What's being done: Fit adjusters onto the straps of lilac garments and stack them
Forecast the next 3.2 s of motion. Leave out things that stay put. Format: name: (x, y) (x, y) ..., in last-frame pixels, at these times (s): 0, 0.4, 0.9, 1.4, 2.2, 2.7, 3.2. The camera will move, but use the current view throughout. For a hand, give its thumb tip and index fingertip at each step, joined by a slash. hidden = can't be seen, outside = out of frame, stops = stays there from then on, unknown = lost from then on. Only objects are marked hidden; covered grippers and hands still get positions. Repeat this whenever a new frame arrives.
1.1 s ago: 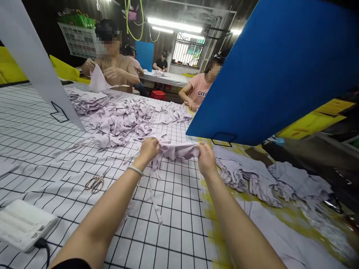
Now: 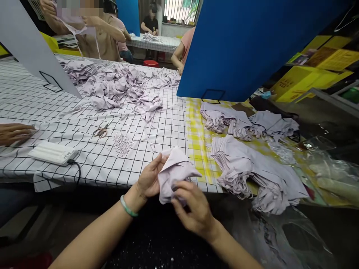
lilac garment with straps: (176, 173) (163, 172) (157, 172) (156, 172) (174, 175) (176, 189) (196, 177)
left hand: (165, 152)/(182, 156) (160, 164)/(171, 147) (139, 156)/(143, 152) (144, 164)/(142, 163) (137, 181)/(141, 175) (188, 178)/(198, 177) unknown
right hand: (176, 197)/(172, 190) (188, 161)/(186, 157) (211, 165)/(207, 166) (174, 157)/(171, 161) (202, 182)/(197, 178) (193, 218)/(192, 209) (224, 150)/(222, 154)

